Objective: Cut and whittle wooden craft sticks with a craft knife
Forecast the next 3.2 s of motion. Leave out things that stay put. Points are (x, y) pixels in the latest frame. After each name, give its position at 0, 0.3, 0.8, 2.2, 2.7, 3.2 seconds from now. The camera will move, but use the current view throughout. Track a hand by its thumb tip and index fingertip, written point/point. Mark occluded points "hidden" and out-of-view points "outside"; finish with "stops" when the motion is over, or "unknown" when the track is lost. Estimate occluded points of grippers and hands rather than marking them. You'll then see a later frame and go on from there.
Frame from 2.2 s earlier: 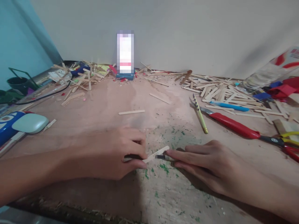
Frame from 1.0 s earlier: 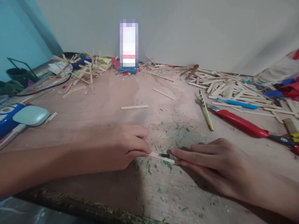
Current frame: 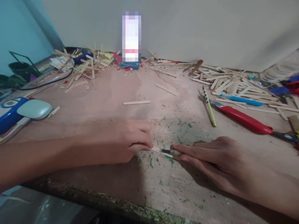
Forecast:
wooden craft stick: (161, 152) (162, 153) (162, 152) (163, 148) (165, 138) (162, 136)
craft knife with a long olive handle: (188, 156) (189, 156) (190, 157) (193, 153) (194, 150) (191, 147)
left hand: (150, 142)/(149, 154) (151, 142)/(149, 153) (150, 142)/(148, 154) (149, 161)/(148, 167) (156, 168)/(157, 162) (157, 167)/(157, 162)
right hand: (178, 163)/(172, 162) (176, 179)/(164, 152) (181, 159)/(170, 156) (180, 149)/(170, 150) (182, 147)/(176, 156) (178, 145)/(179, 156)

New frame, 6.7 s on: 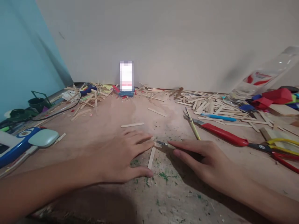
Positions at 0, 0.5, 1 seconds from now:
wooden craft stick: (152, 157) (149, 159) (151, 178)
left hand: (156, 176)/(155, 146) (154, 181)/(152, 147) (155, 207)/(160, 161)

